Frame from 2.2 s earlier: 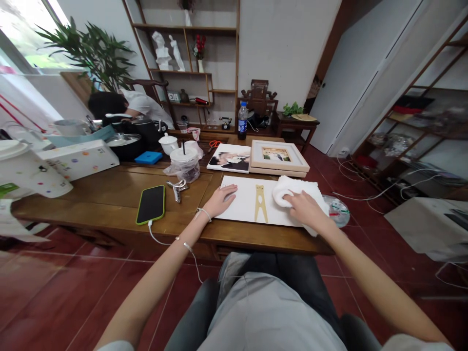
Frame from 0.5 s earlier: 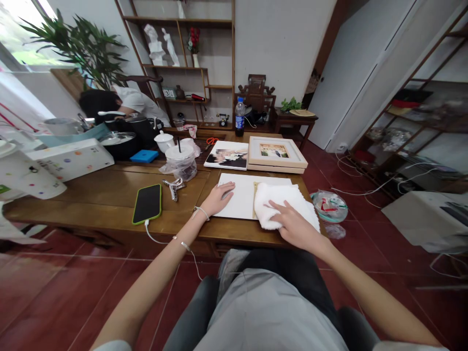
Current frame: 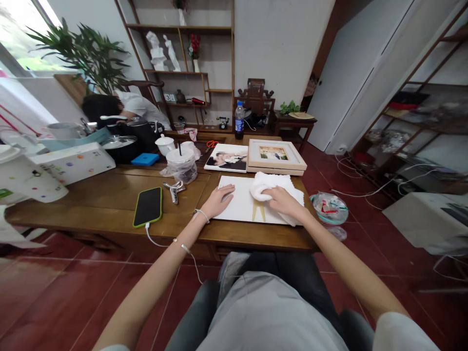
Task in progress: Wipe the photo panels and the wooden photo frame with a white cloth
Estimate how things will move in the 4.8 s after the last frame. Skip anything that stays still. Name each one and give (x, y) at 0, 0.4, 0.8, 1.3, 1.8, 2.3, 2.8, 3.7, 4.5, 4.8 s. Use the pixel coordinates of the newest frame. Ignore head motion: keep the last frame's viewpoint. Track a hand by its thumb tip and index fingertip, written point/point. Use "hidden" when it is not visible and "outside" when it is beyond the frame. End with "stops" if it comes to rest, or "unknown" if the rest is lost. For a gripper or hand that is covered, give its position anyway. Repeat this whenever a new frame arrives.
white cloth: (274, 190) (269, 186) (267, 211) (262, 182) (260, 213) (260, 186) (237, 206) (240, 181) (287, 201) (293, 206)
left hand: (234, 196)/(238, 190) (234, 196)/(238, 190) (234, 196)/(238, 190) (233, 195)/(238, 190) (232, 195)/(237, 191) (232, 195)/(238, 190) (225, 182)/(234, 185) (233, 195)/(237, 192) stops
right hand: (273, 201)/(259, 199) (265, 202)/(252, 197) (273, 237)/(254, 234) (258, 194)/(246, 188) (265, 237)/(247, 236) (255, 198)/(242, 192) (232, 225)/(226, 226) (235, 181)/(231, 183) (288, 212)/(274, 209) (300, 219)/(285, 218)

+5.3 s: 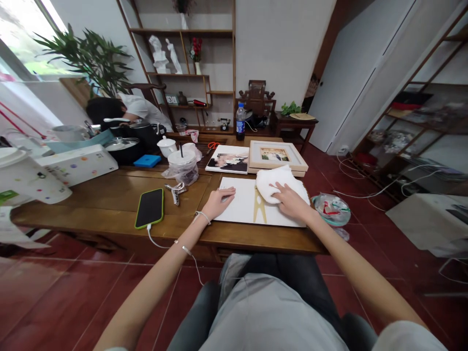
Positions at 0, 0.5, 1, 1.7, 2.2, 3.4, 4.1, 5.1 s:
white cloth: (281, 186) (285, 207) (283, 186) (276, 196) (270, 196) (261, 207) (262, 184) (260, 188)
right hand: (283, 202)/(269, 196) (294, 230)/(274, 223) (279, 201)/(270, 195) (270, 205)/(260, 205) (267, 215)/(254, 209) (255, 230)/(242, 224) (256, 193)/(247, 188) (250, 199)/(244, 191)

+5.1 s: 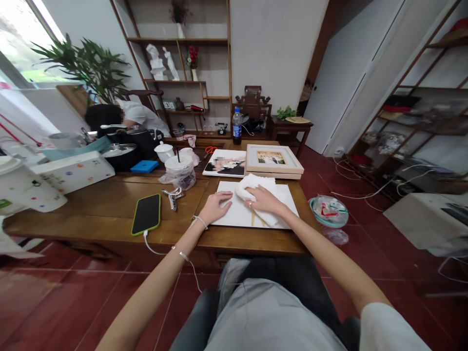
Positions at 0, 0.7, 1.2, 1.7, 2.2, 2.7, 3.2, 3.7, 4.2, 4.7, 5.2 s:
white cloth: (257, 191) (274, 189) (288, 212) (286, 182) (282, 210) (276, 192) (265, 200) (265, 199) (257, 194) (257, 211) (255, 191)
right hand: (247, 201)/(241, 194) (268, 190)/(261, 183) (289, 234)/(271, 223) (290, 198)/(272, 192) (299, 235)/(276, 232) (271, 206)/(260, 197) (270, 220)/(254, 218) (270, 215)/(252, 211) (254, 213)/(241, 209) (261, 235)/(244, 230) (247, 208)/(238, 199)

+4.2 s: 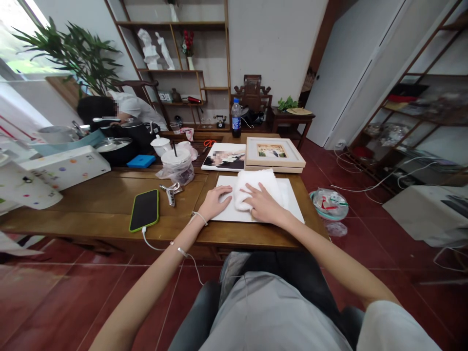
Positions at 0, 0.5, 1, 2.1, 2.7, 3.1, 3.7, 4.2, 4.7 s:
white cloth: (257, 189) (258, 207) (256, 186) (253, 183) (275, 182) (293, 188) (292, 176) (284, 197) (284, 197)
right hand: (255, 209)/(242, 204) (262, 231)/(245, 225) (247, 203)/(238, 194) (249, 195)/(238, 188) (278, 193)/(264, 182) (297, 202)/(279, 192) (297, 192)/(281, 188) (298, 218)/(277, 214) (293, 217)/(274, 210)

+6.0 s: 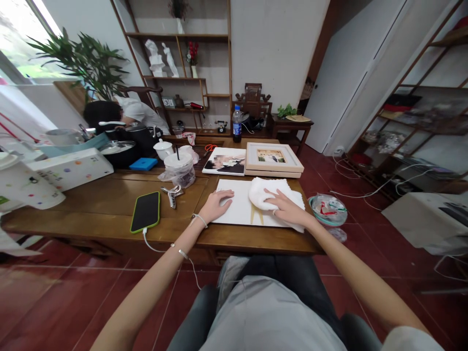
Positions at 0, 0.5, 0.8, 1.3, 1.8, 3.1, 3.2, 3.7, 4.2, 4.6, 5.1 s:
white cloth: (273, 196) (261, 189) (259, 209) (259, 194) (255, 189) (254, 193) (254, 199) (255, 211) (250, 194) (241, 214) (249, 208)
left hand: (232, 201)/(236, 197) (232, 201)/(236, 197) (232, 201)/(236, 197) (232, 201)/(236, 197) (232, 201)/(236, 197) (231, 201)/(236, 197) (231, 201)/(236, 197) (229, 198)/(235, 194) (227, 191)/(230, 186) (226, 190)/(232, 191) (230, 200)/(236, 196)
right hand: (277, 211)/(260, 205) (260, 205)/(245, 200) (266, 233)/(245, 230) (260, 205)/(247, 201) (258, 202)/(244, 200) (253, 213)/(238, 207) (254, 219)/(238, 214) (264, 228)/(243, 227) (244, 213)/(233, 204) (244, 234)/(230, 238) (267, 220)/(261, 223)

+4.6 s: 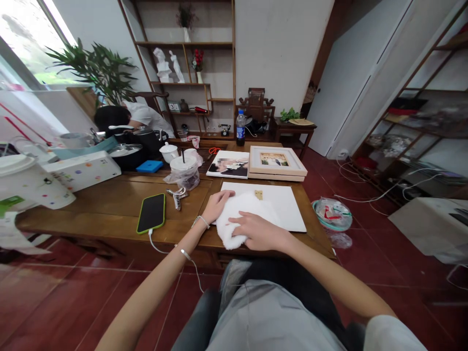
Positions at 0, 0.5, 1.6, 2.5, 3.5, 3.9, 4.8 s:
white cloth: (245, 216) (252, 211) (270, 190) (315, 205) (286, 210) (268, 189) (260, 197)
left hand: (230, 193)/(235, 193) (234, 203)/(239, 199) stops
right hand: (247, 237)/(233, 241) (270, 223)/(265, 227) (267, 194)/(257, 185) (321, 201)/(313, 204) (287, 219)/(271, 212) (264, 203)/(252, 195) (266, 213)/(255, 211)

